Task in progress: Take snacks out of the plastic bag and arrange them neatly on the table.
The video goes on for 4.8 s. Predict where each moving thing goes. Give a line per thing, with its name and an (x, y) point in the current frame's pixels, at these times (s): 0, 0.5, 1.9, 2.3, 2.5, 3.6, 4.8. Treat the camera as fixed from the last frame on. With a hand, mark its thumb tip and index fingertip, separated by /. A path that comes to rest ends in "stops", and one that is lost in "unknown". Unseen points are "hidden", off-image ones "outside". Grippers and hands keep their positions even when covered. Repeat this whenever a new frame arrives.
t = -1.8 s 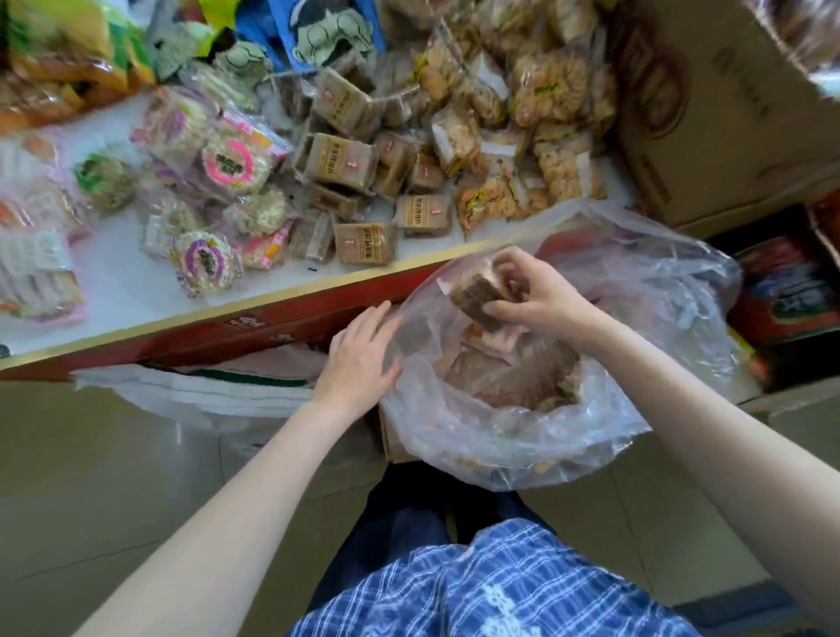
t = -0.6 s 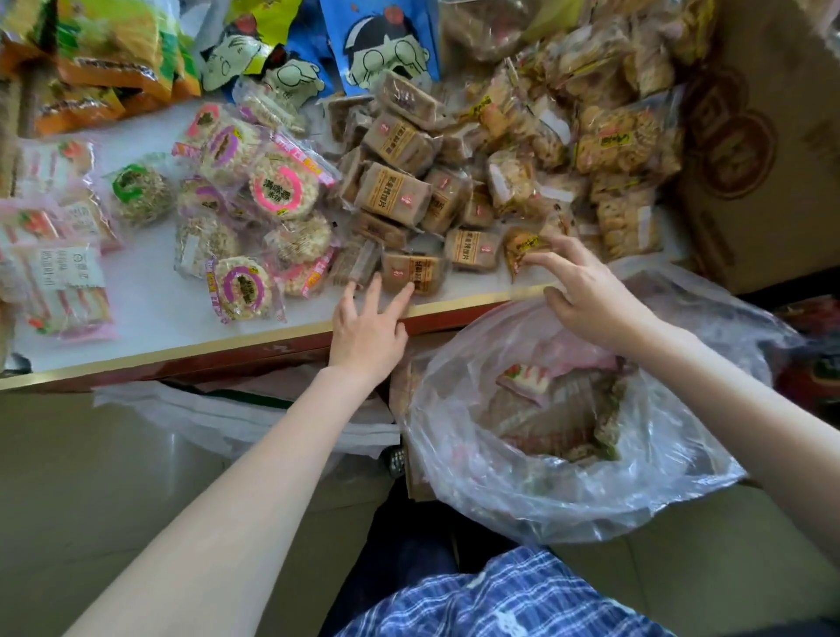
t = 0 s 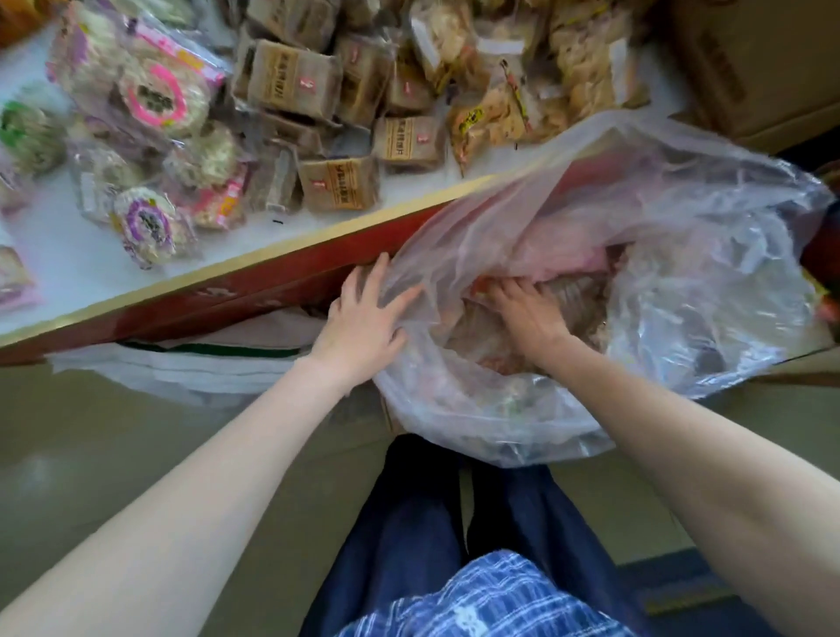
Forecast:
large clear plastic bag: (591, 296) (595, 306) (364, 378) (364, 378) (364, 378) (596, 302) (540, 306)
pink strawberry sandwich cake packet: (486, 289) (509, 318) (15, 252) (47, 225) (32, 223) (55, 234) (55, 234)
round grain cake with green label: hidden hidden hidden hidden hidden (607, 312) (317, 223)
left hand: (404, 321)/(420, 276) (423, 333)/(425, 276) outside (17, 283)/outside (2, 280)/outside (423, 347)/(432, 303) (268, 261)/(252, 238)
right hand: (497, 305)/(483, 276) (541, 307)/(540, 299) (48, 267)/(18, 256) (53, 254)/(32, 257) (61, 223)/(30, 228) (599, 340)/(591, 330) (277, 158)/(267, 150)

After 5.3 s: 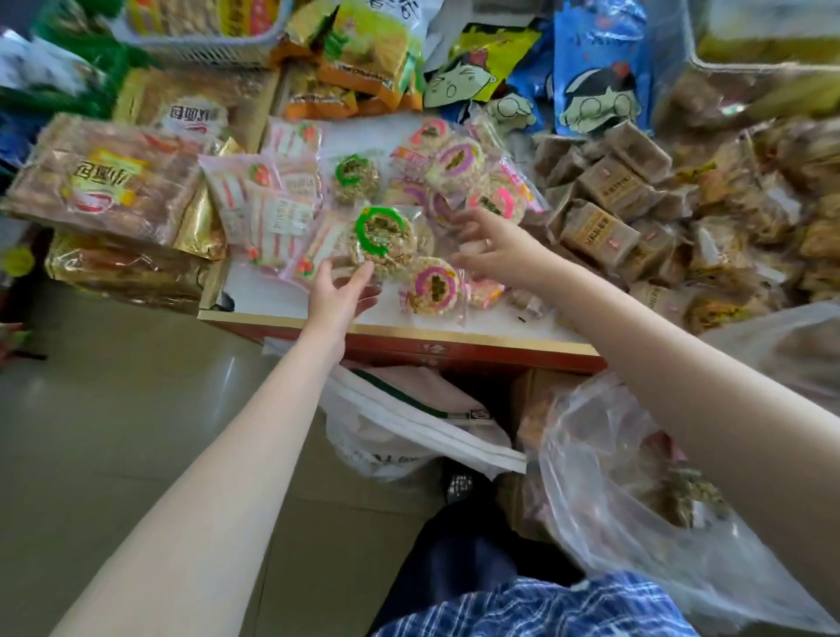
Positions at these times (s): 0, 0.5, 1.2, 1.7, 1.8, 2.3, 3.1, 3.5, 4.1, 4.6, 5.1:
large clear plastic bag: (682, 479) (682, 479) (682, 479) (682, 479) (682, 479) (720, 496) (763, 518) (787, 533) (811, 551) (768, 518) (743, 505)
round grain cake with green label: (385, 238) (373, 232) (378, 199) (371, 194) stops
round rice cake with purple label: (433, 286) (432, 290) (429, 262) (410, 265) stops
clear packet of golden crackers: hidden hidden hidden hidden hidden hidden (741, 548) (806, 482) (811, 270) (804, 268) (804, 268)
left hand: (371, 266)/(358, 259) (440, 285)/(397, 223) (443, 274)/(415, 215) (545, 354)/(553, 302) (597, 417)/(609, 360) (641, 444)/(643, 368) (671, 518)/(679, 449) (637, 470)/(638, 422) (640, 415)/(647, 367) (656, 464)/(675, 424) (607, 455)/(620, 415)
right hand: (446, 256)/(448, 222) (442, 258)/(437, 193) (482, 255)/(462, 220) (640, 333)/(627, 270) (738, 381)/(725, 314) (835, 530)/outside (781, 568)/(730, 527) outside outside (792, 506)/(766, 480) (728, 525)/(717, 486)

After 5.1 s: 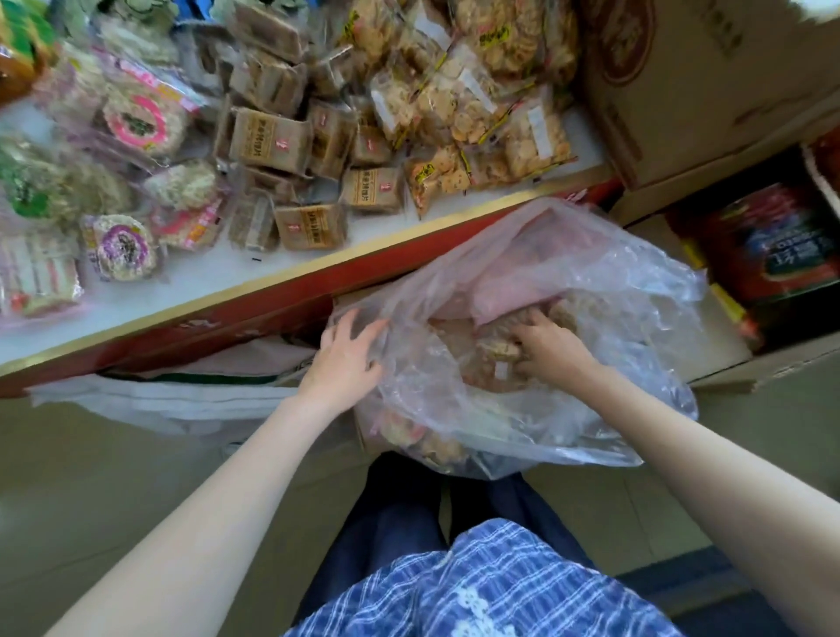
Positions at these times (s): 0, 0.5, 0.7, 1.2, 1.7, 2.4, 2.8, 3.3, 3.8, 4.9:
large clear plastic bag: (518, 341) (519, 356) (519, 356) (519, 356) (518, 338) (525, 347) (472, 327) (468, 307) (555, 345) (543, 353)
round sesame cake with white strip: (501, 355) (259, 263) (122, 214) (102, 222) stops
round rice cake with pink label: (400, 427) (400, 427) (400, 427) (400, 427) (400, 427) (400, 427) (400, 427) (400, 427) (400, 427) (505, 371)
left hand: (376, 355)/(385, 311) (188, 345)/(189, 312) (132, 351)/(127, 316) (217, 316)/(225, 279) (414, 370)/(370, 332) (410, 371)/(427, 339) (364, 210)/(346, 189) (378, 186)/(379, 145) (408, 385)/(417, 333) (444, 365)/(437, 311)
right hand: (520, 364)/(509, 333) (239, 252)/(256, 206) (118, 209)/(143, 168) (327, 217)/(317, 199) (454, 421)/(470, 354) (466, 396)/(454, 342) (572, 280)/(654, 293) (584, 231)/(554, 115) (521, 415)/(474, 379) (520, 368)/(509, 329)

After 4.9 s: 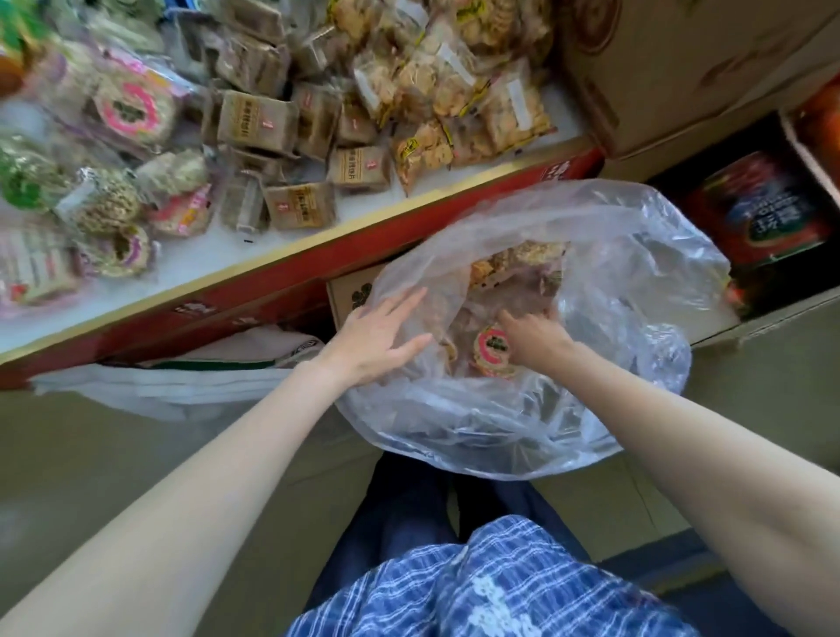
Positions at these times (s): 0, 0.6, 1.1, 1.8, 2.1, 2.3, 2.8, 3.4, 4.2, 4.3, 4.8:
large clear plastic bag: (532, 328) (500, 351) (500, 351) (500, 351) (515, 340) (514, 338) (487, 338) (469, 349) (489, 343) (497, 329) (477, 333)
round rice cake with pink label: (496, 349) (445, 202) (157, 172) (116, 151) stops
clear packet of golden crackers: hidden hidden hidden hidden hidden (441, 345) (418, 333) (474, 55) outside stops
clear packet of golden crackers: hidden hidden hidden hidden hidden hidden hidden hidden hidden (493, 268) (475, 272)
left hand: (433, 335)/(426, 285) (337, 302)/(339, 288) (143, 352)/(146, 331) (312, 298)/(325, 259) (433, 345)/(459, 310) (424, 359)/(440, 337) (386, 352)/(380, 352) (351, 246)/(357, 230) (425, 320)/(453, 288) (417, 307)/(444, 271) (413, 323)/(441, 296)
right hand: (510, 342)/(498, 306) (486, 182)/(480, 162) (144, 145)/(160, 137) (434, 269)/(417, 254) (498, 304)/(475, 239) (493, 329)/(483, 306) (406, 362)/(434, 317) (463, 36)/outside (578, 278)/(558, 231) (598, 234)/(591, 187) (487, 286)/(476, 240)

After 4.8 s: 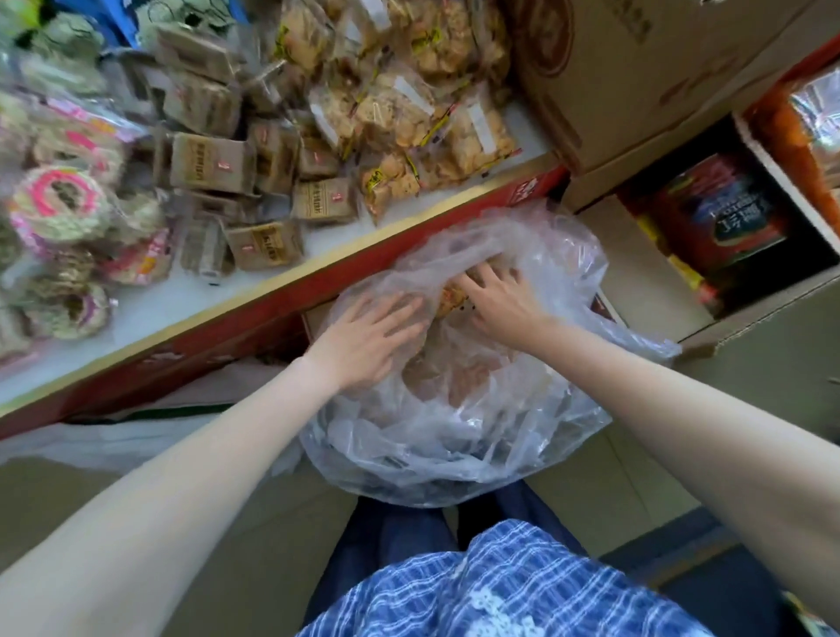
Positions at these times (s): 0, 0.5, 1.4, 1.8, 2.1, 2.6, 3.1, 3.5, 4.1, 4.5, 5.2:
large clear plastic bag: (459, 361) (482, 360) (449, 377) (449, 377) (463, 368) (483, 349) (453, 383) (465, 360) (465, 360) (470, 352) (483, 351)
clear packet of golden crackers: (453, 297) (453, 316) (291, 112) (294, 61) stops
clear packet of golden crackers: hidden hidden hidden hidden hidden (399, 336) (419, 281) outside outside stops
round grain cake with orange label: (400, 344) (400, 344) (400, 344) (400, 344) (400, 344) (400, 344) (400, 344) (400, 344) (400, 344) (398, 340) (444, 369)
left hand: (394, 356)/(421, 324) (374, 338)/(386, 312) (208, 338)/(215, 298) (268, 331)/(277, 288) (357, 386)/(373, 359) (342, 394)/(334, 402) (336, 345)/(338, 342) (283, 289)/(293, 274) (294, 319)/(302, 300) (352, 404)/(360, 388) (355, 394)/(352, 401)
right hand: (466, 310)/(451, 265) (482, 326)/(461, 311) (330, 78)/(301, 77) (376, 117)/(356, 90) (454, 286)/(433, 274) (385, 366)/(388, 335) (448, 267)/(446, 256) outside (463, 21)/outside (437, 356)/(393, 334) (439, 351)/(408, 340)

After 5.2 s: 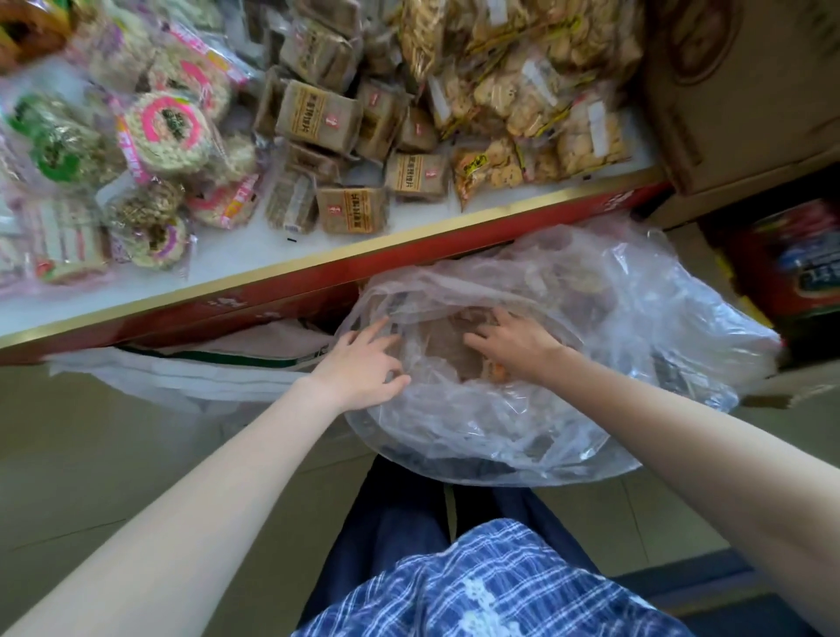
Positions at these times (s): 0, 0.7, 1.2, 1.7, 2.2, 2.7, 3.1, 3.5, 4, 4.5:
large clear plastic bag: (545, 355) (510, 372) (510, 372) (510, 372) (551, 364) (538, 358) (560, 346) (551, 339) (560, 342) (569, 344)
round grain cake with orange label: (496, 365) (429, 248) (281, 119) (124, 59) stops
round sesame cake with white strip: hidden hidden hidden hidden hidden (563, 300) (563, 300) (563, 300) (523, 318) (511, 338)
left hand: (412, 374)/(403, 380) (370, 252)/(375, 253) (247, 278)/(257, 262) (253, 314)/(263, 291) (445, 334)/(474, 289) (508, 284)/(517, 249) (499, 350)/(502, 333) (470, 318)/(495, 299) (495, 307)/(507, 280) (442, 340)/(456, 310)
right hand: (497, 346)/(466, 330) (444, 253)/(454, 224) (253, 106)/(295, 98) (317, 157)/(317, 149) (618, 342)/(593, 295) (651, 317)/(636, 299) (588, 282)/(590, 225) (649, 275)/(627, 232) (528, 328)/(534, 286) (516, 356)/(513, 296)

